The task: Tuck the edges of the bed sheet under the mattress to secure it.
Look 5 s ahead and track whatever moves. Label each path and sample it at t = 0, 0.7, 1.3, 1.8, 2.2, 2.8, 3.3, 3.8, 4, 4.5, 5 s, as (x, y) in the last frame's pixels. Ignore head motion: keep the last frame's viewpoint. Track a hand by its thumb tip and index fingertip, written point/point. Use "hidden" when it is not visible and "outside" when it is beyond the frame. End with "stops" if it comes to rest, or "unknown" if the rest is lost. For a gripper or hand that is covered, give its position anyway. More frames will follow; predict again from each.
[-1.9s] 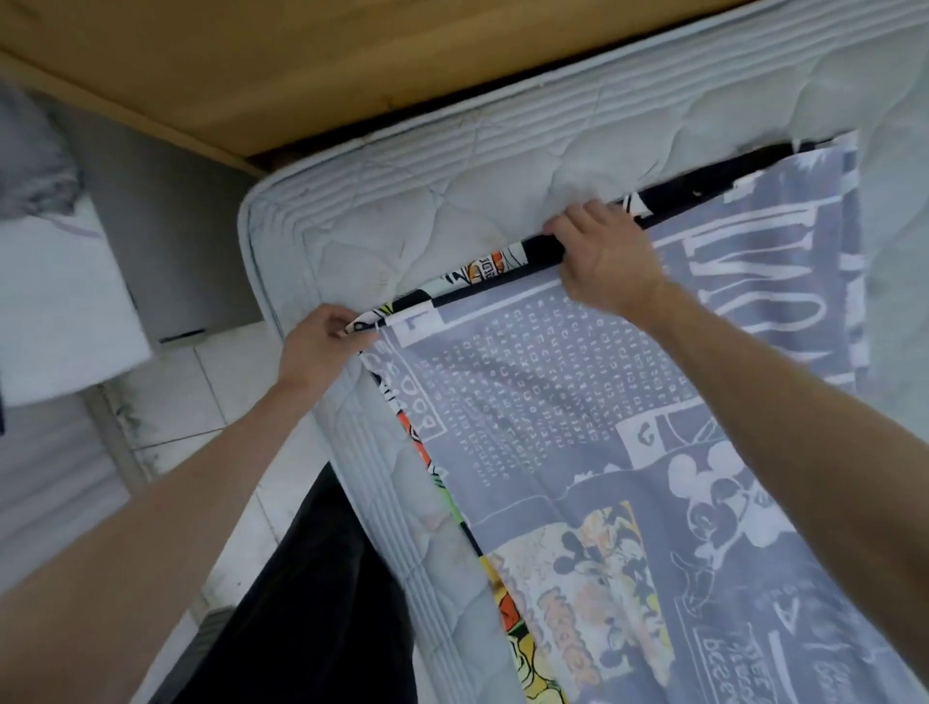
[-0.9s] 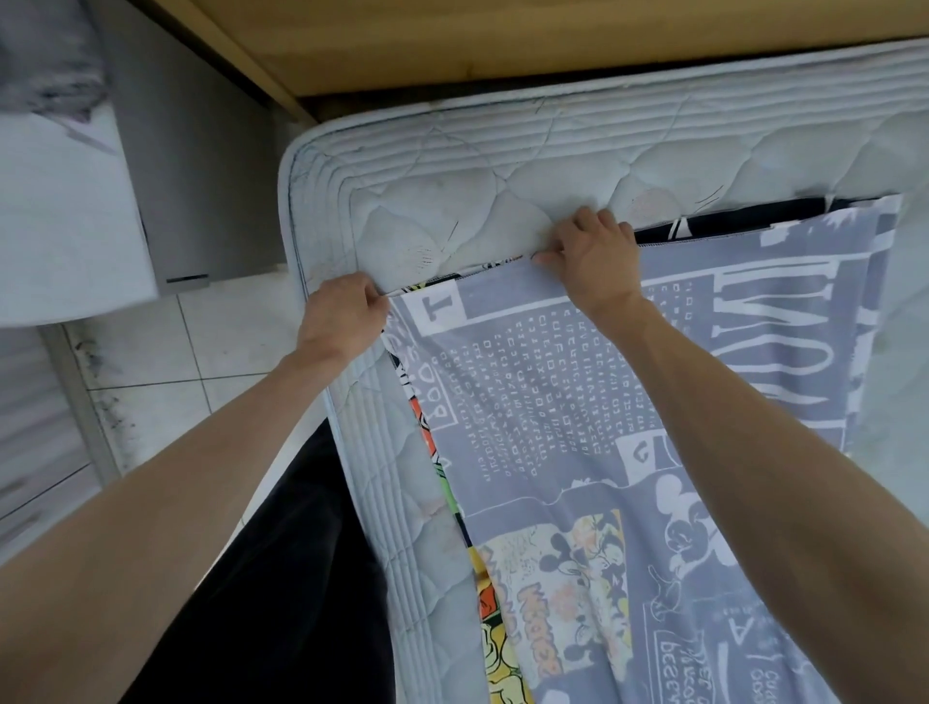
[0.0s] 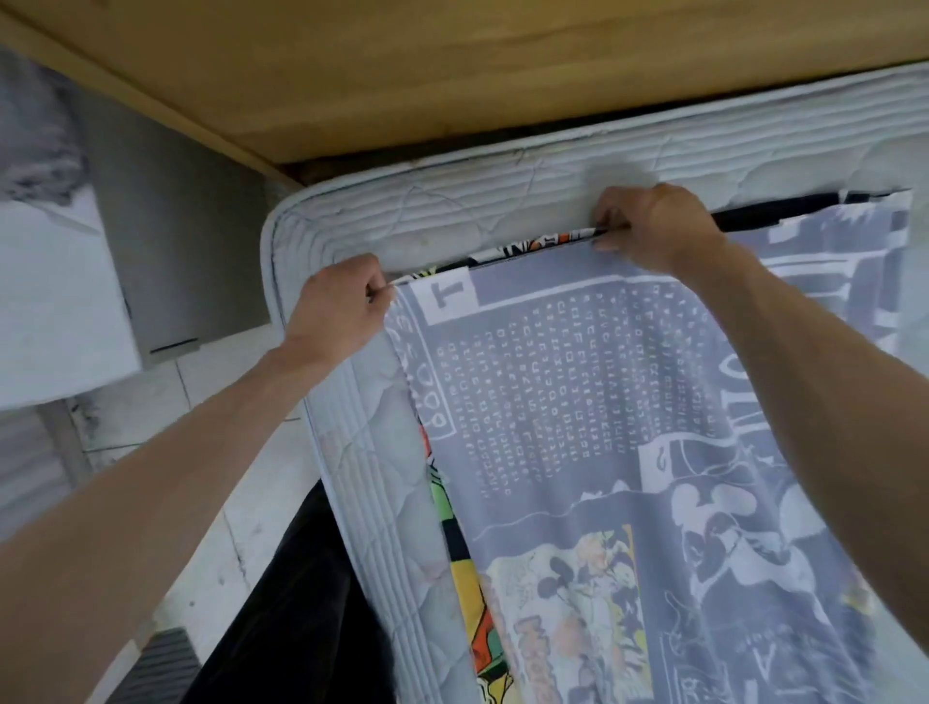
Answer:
grey Mickey Mouse print bed sheet: (646, 472) (630, 460) (651, 420) (690, 400) (699, 388) (719, 375) (718, 362) (730, 366) (696, 373) (688, 406) (638, 452)
left hand: (385, 292)/(375, 298) (371, 284)/(359, 248) (642, 354)/(666, 303) (741, 297)/(758, 240) (727, 292)/(756, 235) (725, 290)/(754, 233) (733, 254)/(750, 204) (725, 229)/(740, 174) (729, 226)/(746, 172) (550, 331)/(571, 281) (427, 248)/(396, 211)
right hand: (597, 245)/(604, 227) (670, 217)/(670, 196) (873, 215)/(866, 185) (888, 190)/(854, 188) outside outside outside outside outside (527, 403)/(573, 376) (418, 477)/(449, 444)

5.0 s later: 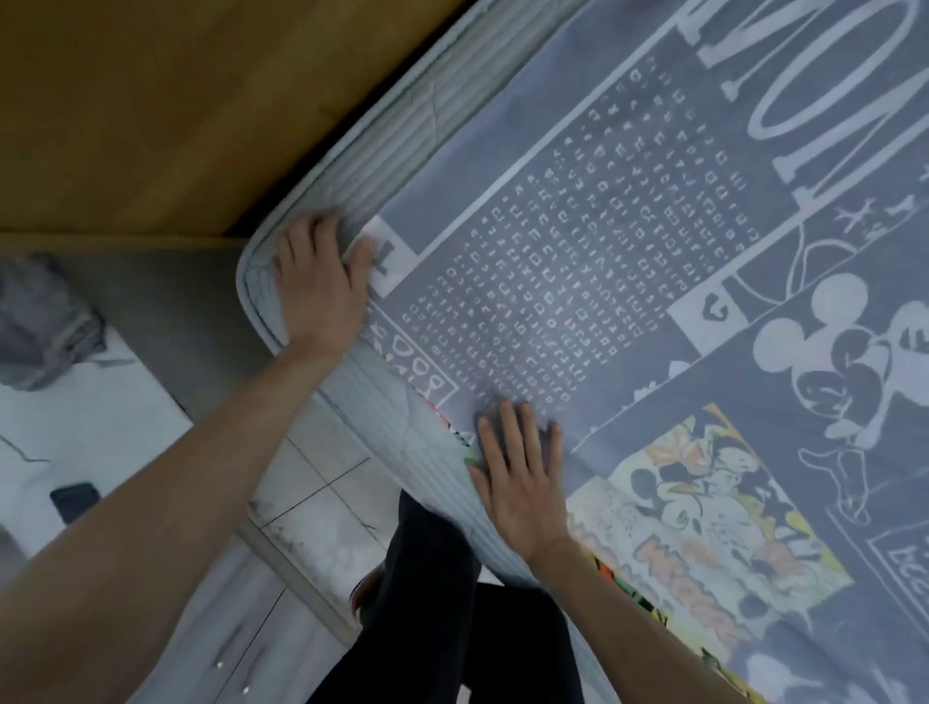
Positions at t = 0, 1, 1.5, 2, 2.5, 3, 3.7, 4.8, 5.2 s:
grey Mickey Mouse print bed sheet: (697, 334) (717, 474) (715, 515) (738, 520) (806, 593) (831, 677) (826, 690) outside outside
left hand: (365, 237)/(328, 218) (596, 528)/(593, 556) (591, 542)/(581, 535) (562, 518)/(556, 537) (569, 513)/(528, 497) (702, 670)/(648, 645) (705, 700)/outside (695, 703)/(653, 677) outside
right hand: (477, 456)/(491, 412) (628, 577)/(623, 581) (621, 600)/(623, 605) (657, 637)/(662, 651) (706, 700)/outside outside outside outside outside

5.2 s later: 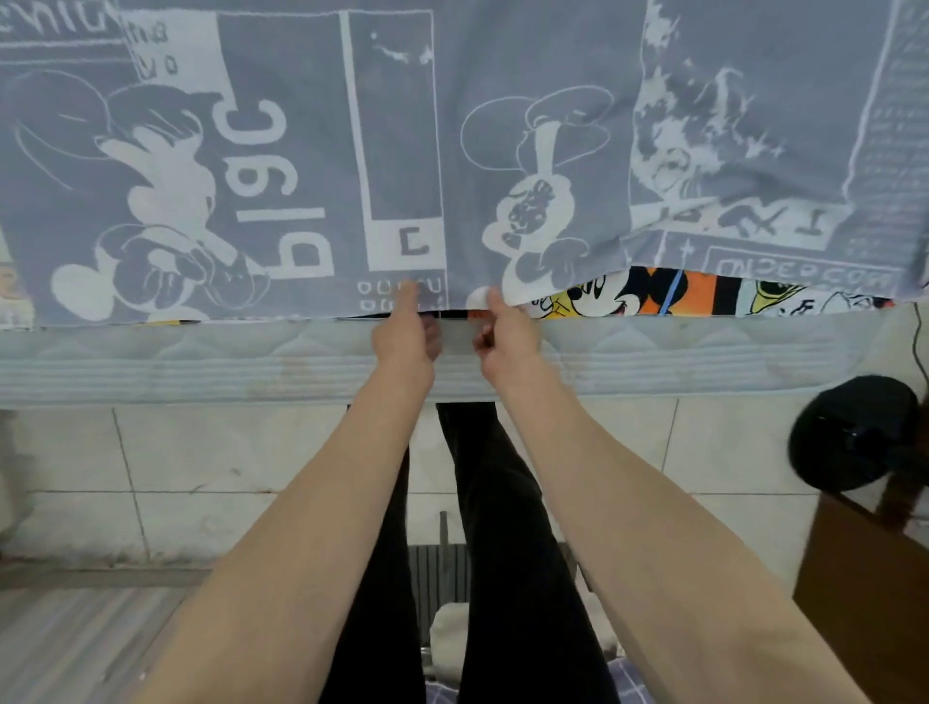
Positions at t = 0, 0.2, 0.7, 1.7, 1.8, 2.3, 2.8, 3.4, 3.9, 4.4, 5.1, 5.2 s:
grey Mickey Mouse print bed sheet: (443, 152) (459, 155) (496, 145) (498, 172) (500, 171) (524, 177) (616, 166) (728, 197) (755, 202) (770, 200) (759, 200) (761, 198)
left hand: (417, 281)/(427, 309) (431, 295)/(433, 303) (425, 297)/(431, 307) (437, 306)/(435, 317) (437, 306)/(433, 316) (430, 318)/(419, 325) (645, 320)/(644, 346) (738, 314)/(713, 318) (765, 311)/(767, 334) (834, 295)/(820, 311) (775, 328)/(763, 334) (773, 325)/(768, 333)
right hand: (486, 293)/(489, 296) (512, 280)/(512, 284) (610, 263)/(610, 274) (628, 301)/(633, 297) (632, 304)/(637, 302) (652, 304)/(653, 305) (790, 277)/(750, 272) (873, 297)/(859, 298) (903, 305)/(896, 308) outside (890, 324)/(890, 327) (894, 321)/(891, 324)

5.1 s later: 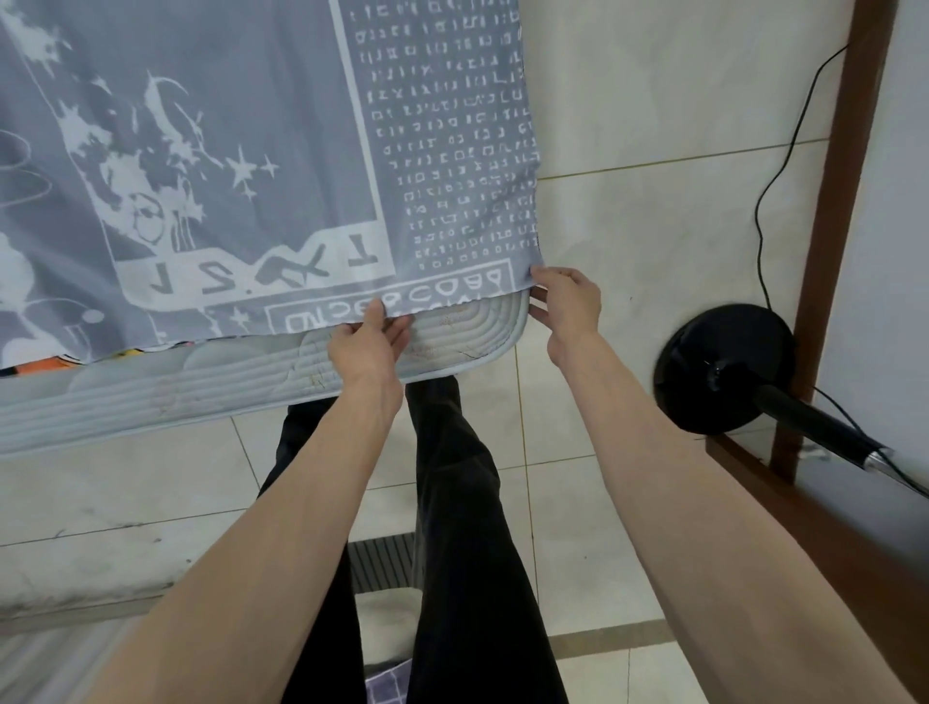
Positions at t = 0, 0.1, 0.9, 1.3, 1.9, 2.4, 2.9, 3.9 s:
grey Mickey Mouse print bed sheet: (269, 167) (264, 164) (239, 124) (230, 111) (294, 157) (323, 192) (260, 119) outside
left hand: (378, 307)/(383, 314) (377, 304)/(380, 313) (425, 300)/(438, 322) (545, 294)/(539, 263) (564, 270)/(560, 273) (568, 296)/(558, 286) (546, 277)/(541, 274) (343, 216)/(351, 234)
right hand: (533, 276)/(537, 279) (535, 271)/(537, 274) (538, 281)/(552, 271) (549, 289)/(557, 256) (559, 281)/(549, 280) (564, 280)/(552, 286) (552, 252)/(546, 274) outside

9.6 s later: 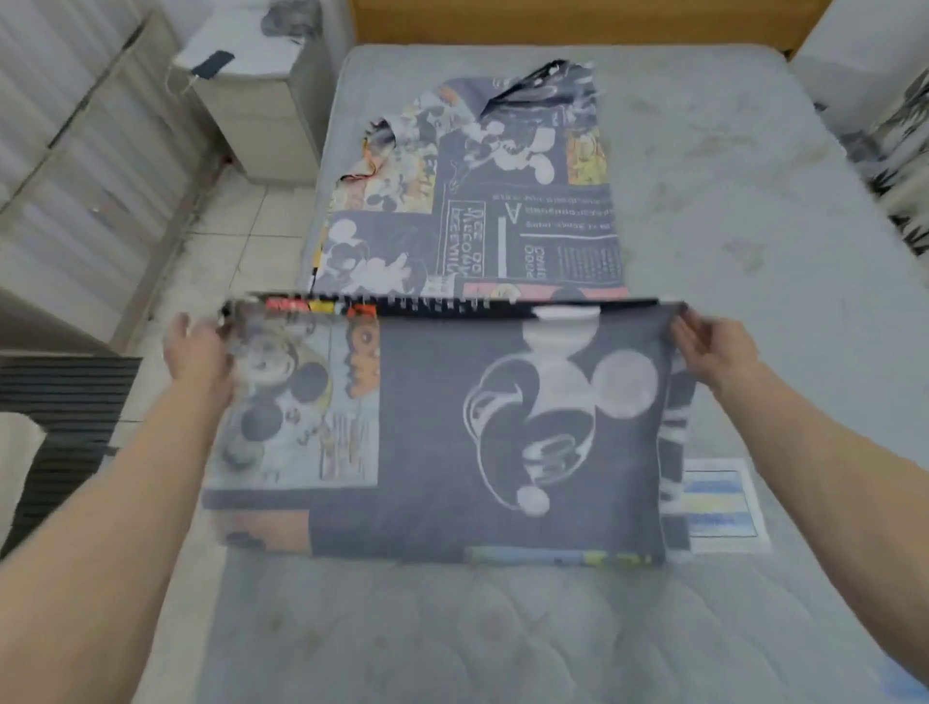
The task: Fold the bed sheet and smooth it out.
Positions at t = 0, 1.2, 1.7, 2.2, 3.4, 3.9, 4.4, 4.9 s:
grey Mickey Mouse print bed sheet: (457, 334) (500, 499) (521, 573) (520, 546) (521, 434) (524, 508) (545, 579) (550, 538)
left hand: (212, 319)/(214, 313) outside (396, 658)/(382, 601) (402, 601)/(403, 572) (420, 618)/(381, 609) (386, 682)/(387, 681) outside (412, 520)/(394, 467)
right hand: (688, 323)/(683, 318) outside (676, 635)/(695, 598) (665, 560)/(662, 544) (695, 624)/(722, 610) (690, 692)/(689, 695) outside (600, 481)/(595, 451)

